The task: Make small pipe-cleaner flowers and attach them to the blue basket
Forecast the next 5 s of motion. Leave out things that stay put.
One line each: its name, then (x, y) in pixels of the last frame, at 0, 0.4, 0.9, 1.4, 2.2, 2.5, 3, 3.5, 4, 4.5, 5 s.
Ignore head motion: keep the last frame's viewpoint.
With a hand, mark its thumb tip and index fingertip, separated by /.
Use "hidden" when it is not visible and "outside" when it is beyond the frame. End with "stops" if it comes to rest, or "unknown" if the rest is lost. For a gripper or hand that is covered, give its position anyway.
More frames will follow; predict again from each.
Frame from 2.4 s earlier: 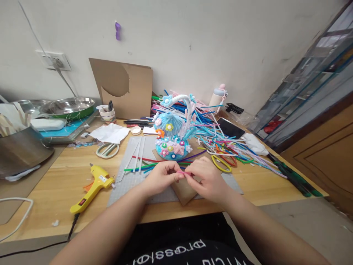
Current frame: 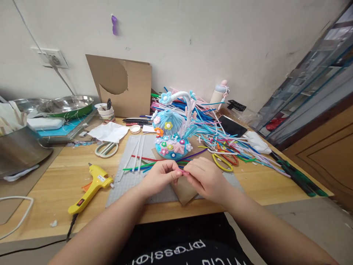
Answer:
pink pipe-cleaner flower: (184, 173) (190, 182) (189, 178) (199, 172) (197, 156) (202, 153) (197, 147) (200, 151) (214, 156) (225, 149) (221, 147)
yellow and red handled scissors: (222, 159) (222, 159) (222, 159) (222, 159) (241, 138) (241, 152) (226, 186) (221, 186) (229, 184) (238, 170) (235, 163)
left hand: (185, 172)/(178, 178) (185, 177)/(183, 182) (188, 177)/(181, 181) (193, 176)/(193, 180) (198, 155)/(195, 163) (203, 154)/(199, 160) (199, 148)/(198, 155) (201, 152)/(201, 159) (218, 156)/(214, 162) (228, 145)/(225, 147) (224, 142)/(222, 144)
right hand: (187, 174)/(186, 178) (186, 178)/(190, 182) (191, 183)/(188, 185) (199, 170)/(199, 179) (241, 135)/(235, 136) (237, 154)/(229, 151) (215, 190)/(224, 187) (210, 191)/(218, 186) (231, 184)/(215, 183) (236, 159)/(232, 174) (225, 154)/(231, 168)

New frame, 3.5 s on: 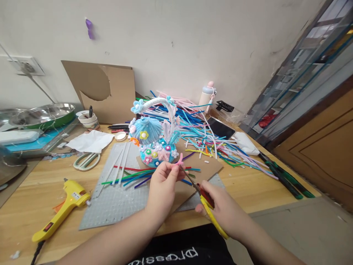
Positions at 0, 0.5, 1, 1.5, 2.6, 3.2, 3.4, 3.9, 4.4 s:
pink pipe-cleaner flower: (179, 163) (193, 169) (208, 158) (206, 154) (198, 159) (133, 202) (131, 209) hidden hidden
yellow and red handled scissors: (205, 199) (211, 198) (224, 179) (222, 170) (214, 179) (207, 157) stops
left hand: (180, 165)/(180, 171) (196, 168)/(193, 174) (211, 153)/(207, 156) (209, 149)/(207, 151) (204, 155)/(196, 159) (135, 202)/(132, 208) (130, 208)/(132, 213) (131, 206)/(133, 215) (122, 220)/(134, 224)
right hand: (192, 205)/(201, 199) (208, 200)/(197, 196) (219, 169)/(217, 183) (210, 161)/(217, 176) (205, 166)/(209, 182) (201, 161)/(199, 159) (181, 168)/(179, 167) (162, 183)/(162, 184) (162, 189)/(161, 191)

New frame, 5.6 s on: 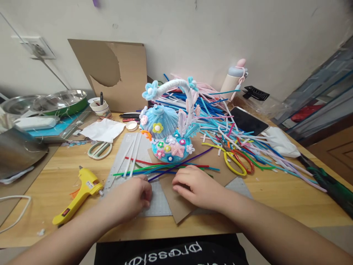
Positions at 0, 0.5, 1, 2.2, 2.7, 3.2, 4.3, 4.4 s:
black smartphone: (249, 121) (249, 121) (244, 118) (246, 123) (246, 123) hidden (240, 121) (240, 121)
left hand: (146, 204)/(146, 205) (146, 205)/(147, 203) (146, 205)/(145, 203) (146, 205)/(146, 204) (146, 205)/(146, 204) (143, 204)/(146, 204) (165, 170)/(163, 172) (168, 169)/(166, 171)
right hand: (175, 188)/(174, 189) (197, 159)/(195, 162) (241, 126)/(250, 113) (247, 117)/(250, 118) (251, 129)/(248, 121) unknown

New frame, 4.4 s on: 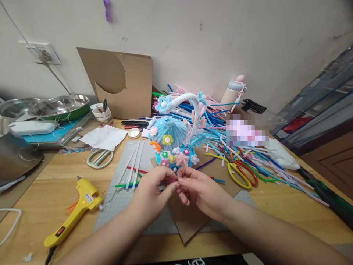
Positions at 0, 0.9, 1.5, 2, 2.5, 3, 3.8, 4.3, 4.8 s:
pink pipe-cleaner flower: (178, 184) (174, 185) (178, 191) (178, 191) (178, 191) (175, 187) (177, 189) (176, 190) (176, 194)
left hand: (176, 182)/(175, 184) (174, 185)/(179, 182) (178, 192)/(182, 191) (178, 192)/(182, 189) (178, 191)/(183, 190) (177, 189)/(178, 188) (175, 186)/(178, 185) (177, 184)/(177, 185) (179, 187)/(175, 191)
right hand: (177, 178)/(179, 180) (175, 182)/(176, 187) (180, 191)/(178, 192) (179, 191)/(177, 192) (180, 190)/(179, 190) (174, 186)/(176, 191) (178, 187)/(176, 190) (178, 188)/(177, 192) (177, 191)/(176, 195)

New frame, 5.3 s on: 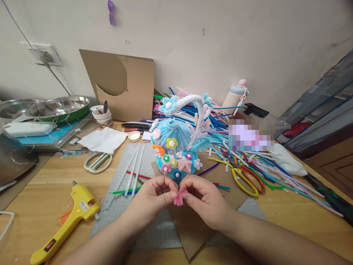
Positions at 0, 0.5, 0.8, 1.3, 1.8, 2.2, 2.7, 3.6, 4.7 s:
pink pipe-cleaner flower: (179, 198) (171, 191) (174, 200) (178, 215) (182, 227) (186, 234) (187, 242) (176, 189) (180, 186)
left hand: (182, 192)/(177, 195) (174, 185)/(170, 190) (179, 191)/(173, 199) (180, 208)/(177, 210) (186, 222)/(183, 220) (191, 239)/(181, 226) (190, 246)/(184, 238) (177, 189)/(175, 188) (180, 197)/(173, 188)
right hand: (180, 193)/(181, 199) (174, 185)/(175, 191) (175, 192)/(178, 199) (175, 208)/(182, 208) (178, 219)/(185, 217) (183, 232)/(187, 218) (183, 238)/(187, 228) (183, 189)/(179, 194) (184, 188)/(183, 196)

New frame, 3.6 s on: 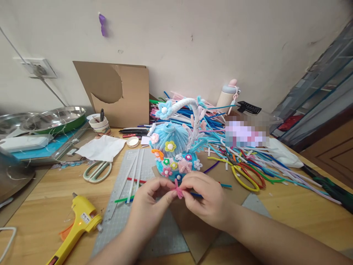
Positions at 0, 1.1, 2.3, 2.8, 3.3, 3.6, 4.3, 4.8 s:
pink pipe-cleaner flower: (179, 191) (182, 188) (178, 194) (181, 199) (178, 190) (175, 191) (173, 189) (175, 188)
left hand: (180, 191)/(178, 191) (183, 199)/(176, 191) (177, 194)/(177, 202) (181, 193)/(179, 196) (182, 192)/(180, 193) (184, 194)/(180, 196) (180, 189)/(177, 193) (182, 192)/(178, 191)
right hand: (185, 191)/(181, 196) (186, 190)/(186, 198) (183, 197)/(180, 205) (184, 189)/(183, 191) (183, 193)/(178, 196) (182, 194)/(178, 196) (182, 194)/(178, 201) (179, 190)/(184, 195)

